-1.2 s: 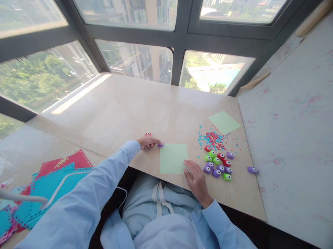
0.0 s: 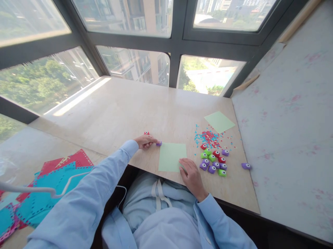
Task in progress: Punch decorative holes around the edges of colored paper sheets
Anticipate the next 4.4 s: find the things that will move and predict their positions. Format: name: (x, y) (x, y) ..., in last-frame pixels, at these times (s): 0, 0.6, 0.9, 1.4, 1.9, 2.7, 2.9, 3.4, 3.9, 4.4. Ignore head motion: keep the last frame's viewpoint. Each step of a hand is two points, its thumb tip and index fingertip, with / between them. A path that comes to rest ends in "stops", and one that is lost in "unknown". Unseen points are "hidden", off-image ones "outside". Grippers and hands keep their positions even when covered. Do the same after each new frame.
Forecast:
purple craft punch: (159, 143) (154, 142) (155, 142) (145, 146) (155, 144) (195, 150) (195, 151) (195, 151) (193, 149) (188, 142)
left hand: (160, 143)/(152, 142) (154, 144)/(150, 139) (156, 145)/(154, 143) (147, 148)/(144, 147) (157, 146)/(154, 144) (194, 152)/(195, 148) (179, 144)/(179, 142) (177, 156)/(177, 148) (179, 157)/(179, 148) (180, 158)/(179, 146)
right hand: (182, 167)/(178, 161) (182, 168)/(177, 163) (182, 168)/(177, 162) (179, 169)/(175, 165) (181, 167)/(176, 165) (182, 166)/(177, 164) (182, 166)/(176, 164) (182, 167)/(178, 162) (193, 150)/(192, 147) (188, 144)/(185, 142)

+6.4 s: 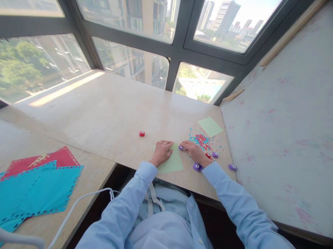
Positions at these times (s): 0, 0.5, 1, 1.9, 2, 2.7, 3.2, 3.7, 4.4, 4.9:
left hand: (172, 150)/(175, 143) (172, 150)/(174, 141) (172, 150)/(174, 141) (172, 150)/(174, 142) (172, 150)/(174, 142) (173, 152)/(174, 146) (174, 157)/(175, 151) (174, 158)/(177, 151) stops

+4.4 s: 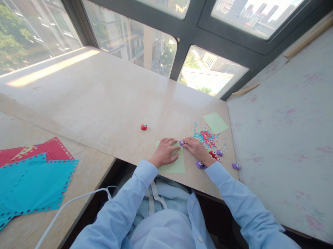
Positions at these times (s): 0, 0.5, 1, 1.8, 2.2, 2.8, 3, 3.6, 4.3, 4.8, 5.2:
purple craft punch: (182, 142) (182, 143) (182, 143) (182, 143) (182, 144) (182, 143) (182, 143) (182, 143) (182, 143) (194, 146) (195, 147)
right hand: (184, 144)/(181, 142) (183, 144)/(182, 142) (185, 144)/(182, 143) (184, 144)/(181, 143) (184, 142)/(184, 140) (182, 143)/(185, 141) (182, 143)/(184, 140) (178, 144)/(184, 143) (186, 142)/(184, 135) (195, 149)/(194, 145) (191, 153)/(190, 147)

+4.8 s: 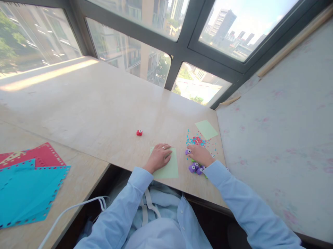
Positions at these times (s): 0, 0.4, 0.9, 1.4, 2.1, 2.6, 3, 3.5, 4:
left hand: (170, 156)/(172, 154) (170, 156)/(172, 154) (170, 156)/(172, 154) (170, 155)/(172, 154) (170, 155)/(172, 154) (170, 155)/(172, 154) (167, 156)/(170, 148) (167, 155)/(170, 145) (167, 155)/(170, 150)
right hand: (189, 154)/(188, 151) (185, 158)/(184, 153) (188, 146)/(184, 144) (185, 149)/(183, 149) (192, 144)/(190, 144) (188, 137)/(187, 139) (152, 143)/(150, 143) stops

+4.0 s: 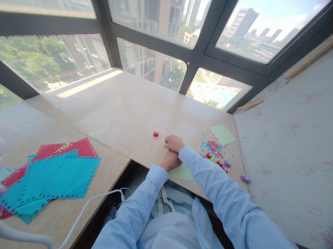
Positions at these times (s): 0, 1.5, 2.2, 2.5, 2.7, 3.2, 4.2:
red craft punch: (156, 133) (156, 133) (156, 133) (157, 135) (163, 143) (164, 150) (165, 150)
left hand: (181, 156)/(184, 152) (183, 157)/(187, 153) (157, 136)/(154, 130) (158, 138)/(159, 133) (162, 145)/(164, 142) (163, 152)/(166, 148) (162, 151)/(166, 148)
right hand: (167, 144)/(167, 145) (193, 167)/(191, 167) (184, 168)/(179, 163) (183, 168)/(178, 163) (183, 169)/(178, 164) (176, 172)/(172, 164) (176, 173)/(169, 163)

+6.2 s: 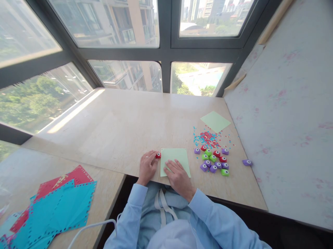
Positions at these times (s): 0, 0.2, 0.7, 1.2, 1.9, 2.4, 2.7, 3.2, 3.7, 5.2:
right hand: (168, 173)/(163, 170) (168, 174)/(163, 171) (163, 182)/(161, 172) (167, 171)/(166, 161) (166, 173)/(164, 163) (167, 172)/(163, 163) (167, 171)/(164, 162) (167, 171)/(163, 162) (167, 171)/(164, 163) (173, 166)/(170, 162)

